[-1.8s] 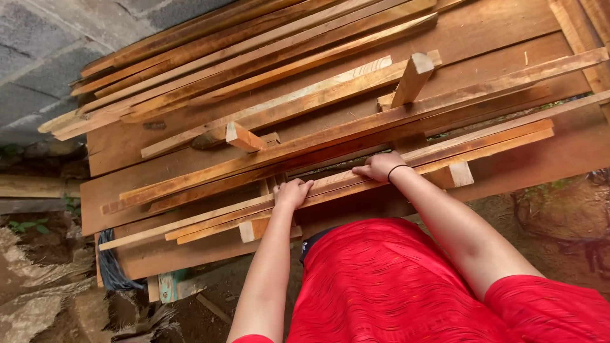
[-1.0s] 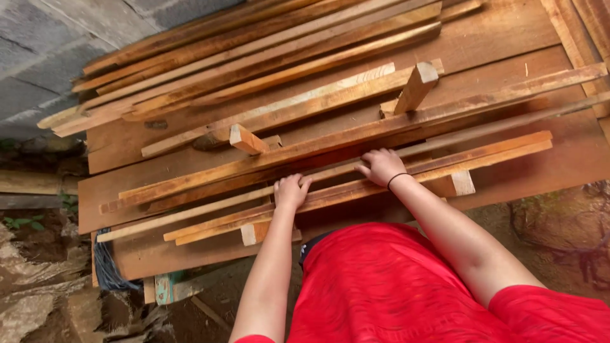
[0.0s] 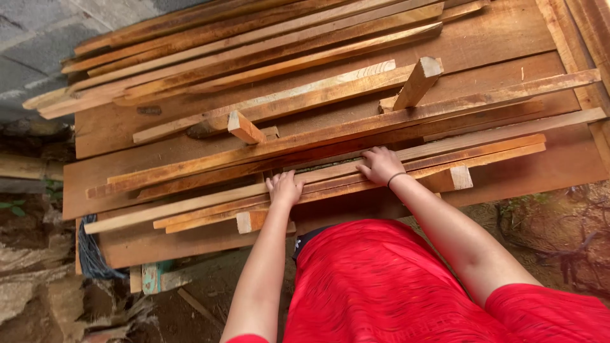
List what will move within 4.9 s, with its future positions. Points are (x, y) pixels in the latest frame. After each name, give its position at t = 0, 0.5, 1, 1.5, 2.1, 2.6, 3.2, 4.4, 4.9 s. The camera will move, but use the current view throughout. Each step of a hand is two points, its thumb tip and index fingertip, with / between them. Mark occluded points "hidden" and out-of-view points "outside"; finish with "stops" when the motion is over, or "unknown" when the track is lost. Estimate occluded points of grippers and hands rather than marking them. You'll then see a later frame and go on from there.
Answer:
thin dark orange wooden slat: (331, 149) (331, 149) (331, 149) (331, 149) (333, 157) (335, 156) (339, 165) (337, 158) (337, 164)
left hand: (300, 181)/(293, 172) (302, 174)/(298, 182) (305, 177)/(301, 181) (306, 174)/(297, 164) (307, 172)/(296, 165) (304, 167)/(296, 162) (311, 168)/(301, 169) (304, 171)/(295, 164) (311, 170)/(301, 171)
right hand: (358, 166)/(363, 154) (354, 162)/(364, 171) (352, 169)/(362, 170) (353, 159)/(355, 145) (350, 157)/(358, 145) (349, 149)/(359, 144) (353, 158)/(364, 159) (354, 160)/(361, 148) (350, 162)/(361, 155)

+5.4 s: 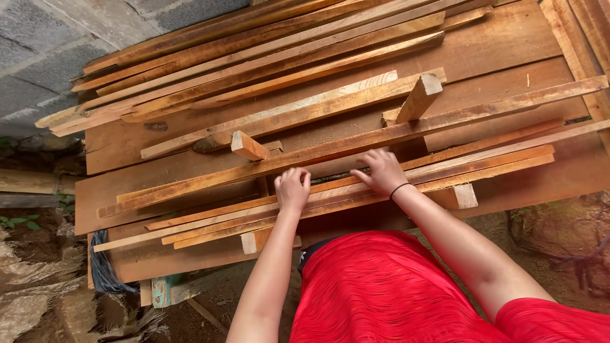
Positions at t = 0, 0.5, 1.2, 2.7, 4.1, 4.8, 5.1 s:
long reddish-brown wooden slat: (342, 147) (342, 149) (343, 204) (348, 201) (335, 206) (334, 206) (350, 204)
left hand: (309, 176)/(306, 175) (301, 169)/(294, 158) (310, 222)/(308, 208) (315, 221)/(312, 206) (321, 217)/(314, 207) stops
right hand: (354, 172)/(357, 160) (348, 159)/(350, 140) (373, 209)/(369, 192) (365, 207)/(364, 194) (368, 205)/(371, 194) (378, 208)/(375, 193) (368, 209)/(366, 197)

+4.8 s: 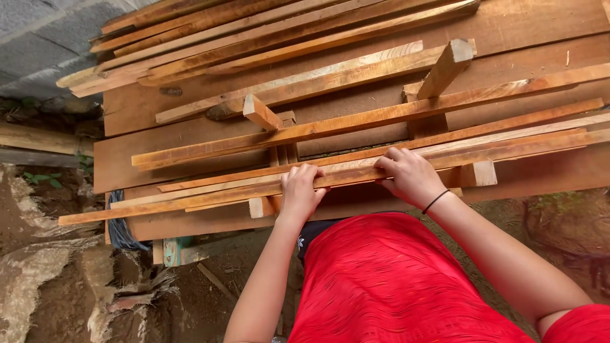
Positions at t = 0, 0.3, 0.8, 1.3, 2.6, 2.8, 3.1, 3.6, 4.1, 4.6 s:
long reddish-brown wooden slat: (338, 178) (357, 179) (349, 181) (356, 180) (359, 181) (360, 182) (359, 180) (360, 173) (360, 178) (359, 180)
left hand: (325, 191)/(322, 177) (325, 194)/(324, 182) (325, 195)/(324, 183) (323, 196)/(321, 183) (322, 197)/(324, 184) (320, 199)/(324, 185) (324, 198)/(324, 183) (337, 170)/(325, 169) (340, 184)/(334, 183) (312, 147)/(312, 133)
right hand: (384, 183)/(382, 168) (375, 186)/(373, 174) (374, 188)/(374, 174) (378, 187)/(378, 172) (382, 190)/(379, 178) (380, 188)/(380, 177) (378, 186)/(379, 176) (371, 153)/(374, 142) (365, 188)/(371, 175) (368, 137)/(369, 119)

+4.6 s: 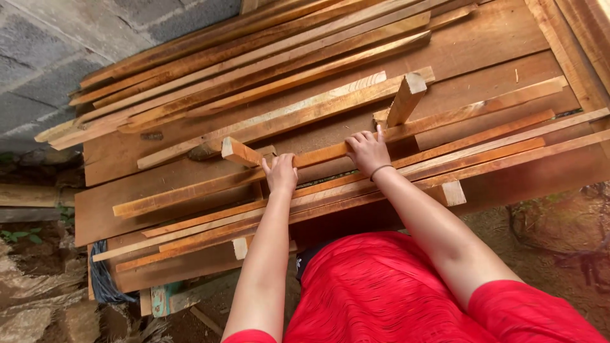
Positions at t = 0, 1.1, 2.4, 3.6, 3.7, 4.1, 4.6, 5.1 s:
orange wooden slat with knot: (332, 152) (337, 194) (338, 183) (333, 190) (334, 189) (337, 188) (337, 186) (335, 191)
left hand: (294, 170)/(293, 156) (314, 200)/(310, 196) (311, 195)/(305, 186) (308, 195)/(305, 196) (306, 188)/(303, 194) (311, 195)/(304, 193) (315, 200)/(311, 191) (316, 213)/(307, 195)
right hand: (347, 155)/(346, 139) (356, 187)/(360, 183) (349, 186)/(352, 174) (342, 186)/(347, 181) (341, 192)/(347, 182) (345, 190)/(347, 177) (342, 191)/(342, 182) (351, 205)/(345, 184)

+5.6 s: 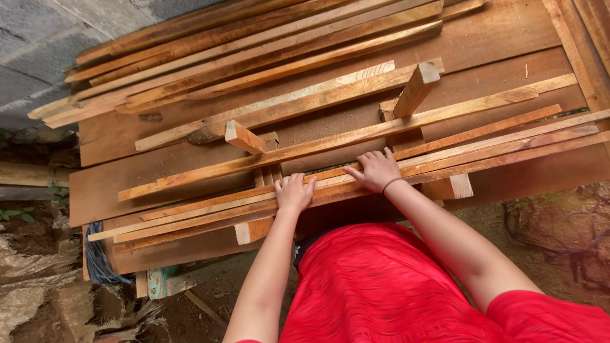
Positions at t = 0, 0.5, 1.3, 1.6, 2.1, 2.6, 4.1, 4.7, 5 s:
shorter golden slat with tapered end: (335, 141) (335, 141) (335, 145) (334, 160) (337, 175) (343, 177) (335, 177) (335, 178) (339, 181)
left hand: (314, 178)/(303, 176) (306, 177)/(303, 180) (299, 160)/(297, 147) (308, 175)/(304, 159) (315, 186)/(305, 184) (318, 188)/(312, 179) (324, 207)/(309, 180) (326, 195)/(312, 179) (322, 188)/(314, 183)
right hand: (346, 168)/(359, 159) (348, 167)/(362, 163) (340, 150)/(340, 135) (351, 165)/(348, 149) (345, 177)/(354, 170) (341, 180)/(350, 170) (350, 202)/(347, 172) (339, 197)/(347, 172) (339, 184)/(348, 176)

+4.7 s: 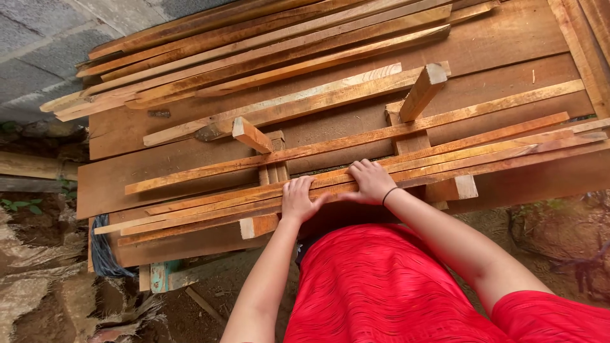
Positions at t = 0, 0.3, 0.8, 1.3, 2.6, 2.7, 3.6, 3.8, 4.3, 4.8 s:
mottled light orange wooden slat: (342, 143) (342, 143) (342, 143) (342, 143) (342, 143) (338, 144) (341, 165) (340, 166) (342, 162) (344, 162)
left hand: (329, 195)/(315, 179) (325, 188)/(317, 183) (323, 182)/(315, 177) (318, 188)/(315, 180) (318, 179)/(314, 179) (316, 175)/(310, 178) (318, 165)/(298, 155) (316, 165)/(303, 165) (313, 166)/(300, 157) (312, 166)/(303, 164)
right hand: (342, 197)/(350, 173) (342, 185)/(351, 177) (345, 178)/(349, 170) (344, 181)/(346, 172) (337, 161)/(344, 150) (339, 149)/(347, 139) (345, 155)/(357, 154) (344, 155)/(355, 157) (349, 153)/(356, 156) (348, 162)/(350, 151)

